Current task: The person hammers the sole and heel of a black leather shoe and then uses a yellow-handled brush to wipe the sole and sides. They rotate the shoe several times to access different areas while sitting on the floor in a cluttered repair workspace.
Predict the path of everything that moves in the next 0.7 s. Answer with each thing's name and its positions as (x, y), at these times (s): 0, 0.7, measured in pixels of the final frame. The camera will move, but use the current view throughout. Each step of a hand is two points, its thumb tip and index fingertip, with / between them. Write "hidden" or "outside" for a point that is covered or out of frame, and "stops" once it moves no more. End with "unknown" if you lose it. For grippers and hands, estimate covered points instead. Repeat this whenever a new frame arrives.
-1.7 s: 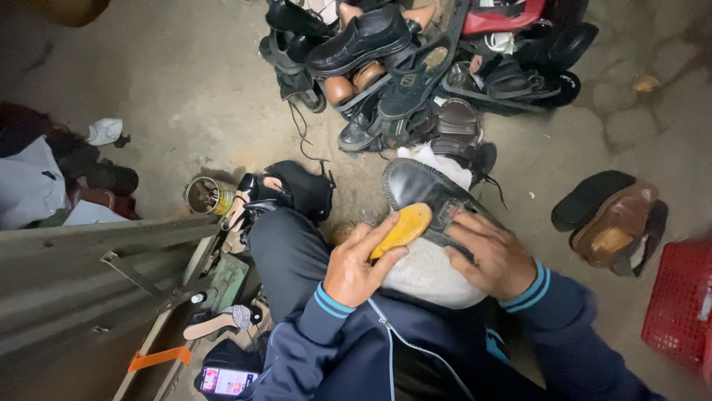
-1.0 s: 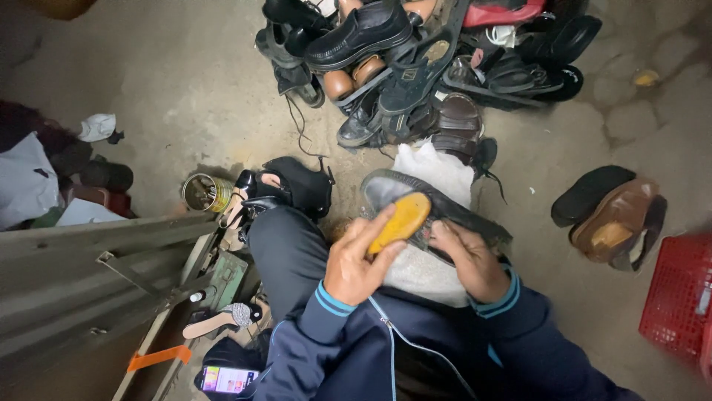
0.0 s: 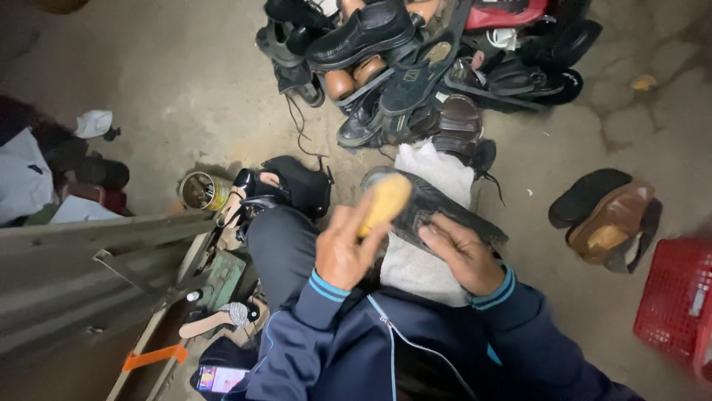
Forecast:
yellow-handled shoe brush: (384, 204) (363, 191)
left hand: (386, 223)/(368, 193) (374, 215)/(355, 182)

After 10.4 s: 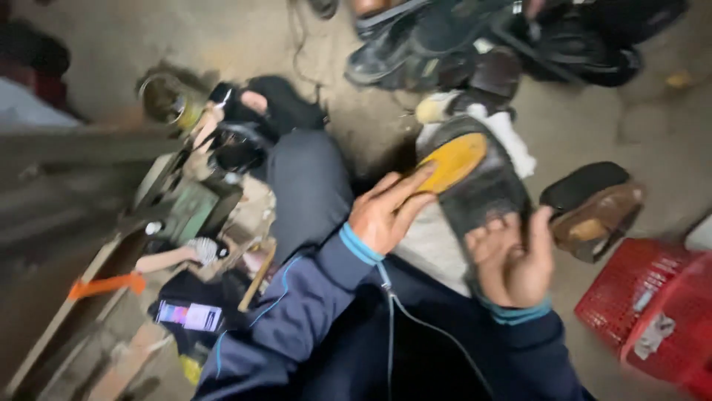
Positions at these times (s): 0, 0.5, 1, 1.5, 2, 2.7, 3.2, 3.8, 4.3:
black leather shoe: (481, 195) (492, 192) (485, 195) (514, 227) (530, 234) (515, 220) (494, 206) (499, 183) (497, 180)
yellow-handled shoe brush: (448, 166) (454, 165) (440, 160) (437, 171) (429, 166) (441, 178) (427, 160) (468, 238) (462, 216)
left hand: (430, 221)/(437, 195) (430, 211)/(440, 190) (429, 196)/(436, 162) (427, 209)/(431, 178) (424, 203)/(427, 167) (425, 203)/(428, 169) (417, 191)/(418, 155) (438, 245)/(447, 217) (441, 233)/(447, 199)
right hand: (552, 215)/(507, 216) (556, 194)/(495, 215) (478, 217)/(467, 205) (435, 224)/(460, 207) (458, 224)/(483, 206) (450, 239)/(452, 212) (486, 198)/(478, 183) (553, 166)/(510, 147) (557, 180)/(492, 150)

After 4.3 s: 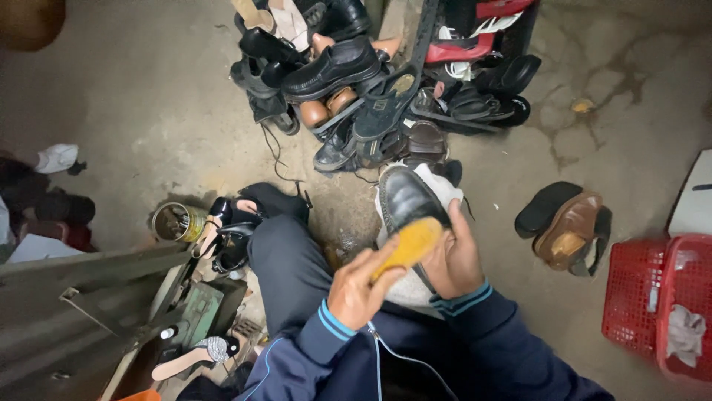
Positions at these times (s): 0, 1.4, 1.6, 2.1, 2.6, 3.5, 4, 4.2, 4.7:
black leather shoe: (417, 212) (426, 217) (420, 213) (426, 233) (440, 200) (446, 207) (443, 214) (442, 216) (452, 252)
yellow-handled shoe brush: (407, 247) (384, 228) (389, 238) (394, 220) (402, 230) (410, 253) (412, 262) (392, 249) (416, 316)
left hand: (396, 265)/(391, 237) (392, 246)/(375, 209) (388, 250)/(376, 215) (401, 247)/(388, 209) (408, 258)/(397, 222) (407, 270)/(391, 230) (411, 279)/(395, 239) (397, 272)/(378, 235) (412, 334)/(395, 294)
right hand: (453, 200)/(408, 192) (439, 257)/(419, 239) (430, 246)/(434, 249) (439, 236)/(433, 236) (433, 223)/(430, 203) (442, 247)/(416, 215) (452, 254)/(424, 221) (443, 255)/(428, 228) (453, 301)/(446, 264)

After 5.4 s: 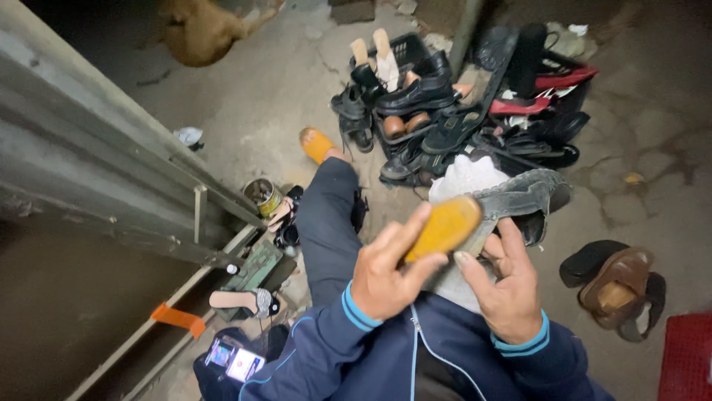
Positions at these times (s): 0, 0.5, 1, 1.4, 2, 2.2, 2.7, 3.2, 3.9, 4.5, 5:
black leather shoe: (514, 204) (476, 216) (421, 187) (413, 205) (406, 177) (402, 170) (406, 176) (422, 176) (422, 192) stops
yellow-handled shoe brush: (443, 229) (398, 227) (371, 188) (380, 159) (403, 168) (387, 149) (394, 165) (384, 168) (401, 190) (362, 171) (365, 170)
left hand: (438, 253)/(418, 202) (400, 258)/(372, 206) (375, 212)/(349, 173) (383, 168)/(370, 148) (392, 176)/(386, 156) (387, 159)/(380, 139) (393, 178)/(391, 158) (388, 180)/(381, 159) (395, 200)/(387, 186) (375, 184)/(364, 173) (377, 180)/(366, 167)
right hand: (462, 259)/(494, 214) (426, 269)/(468, 210) (411, 209)/(421, 156) (404, 169)/(413, 156) (423, 144)/(392, 154) (423, 130)/(391, 141) (421, 140)/(397, 154) (431, 160)/(441, 168) (377, 198)/(393, 187) (379, 191)/(402, 204) (384, 194)/(399, 189)

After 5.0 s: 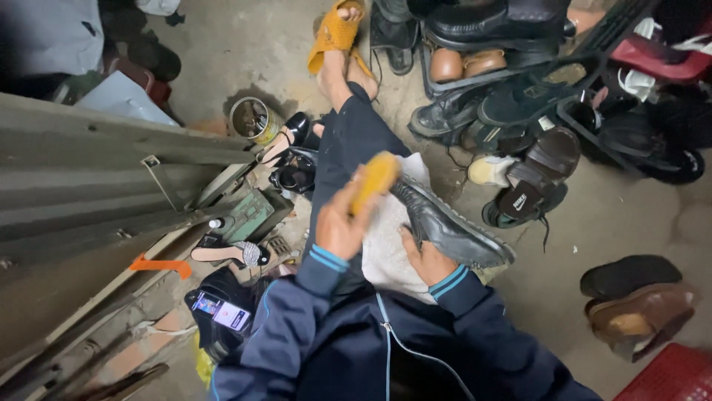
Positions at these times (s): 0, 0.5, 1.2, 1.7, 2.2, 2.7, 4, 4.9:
black leather shoe: (451, 226) (424, 213) (403, 209) (423, 207) (416, 207) (415, 200) (460, 172) (476, 169)
yellow-handled shoe brush: (373, 184) (364, 155) (368, 192) (397, 202) (382, 190) (390, 175) (421, 215) (458, 223)
left hand: (387, 206)/(376, 176) (369, 173)/(361, 135) (373, 214)/(363, 179) (397, 213)/(390, 185) (383, 202)/(376, 169) (392, 193)/(384, 164) (417, 239)/(420, 198) (453, 254)/(459, 215)
right hand: (393, 226)/(417, 212) (437, 203)/(431, 206) (449, 169)/(394, 181) (421, 197)/(399, 191) (431, 238)/(407, 214) (422, 231)/(421, 226) (449, 238)/(441, 227) (473, 223)/(455, 217)

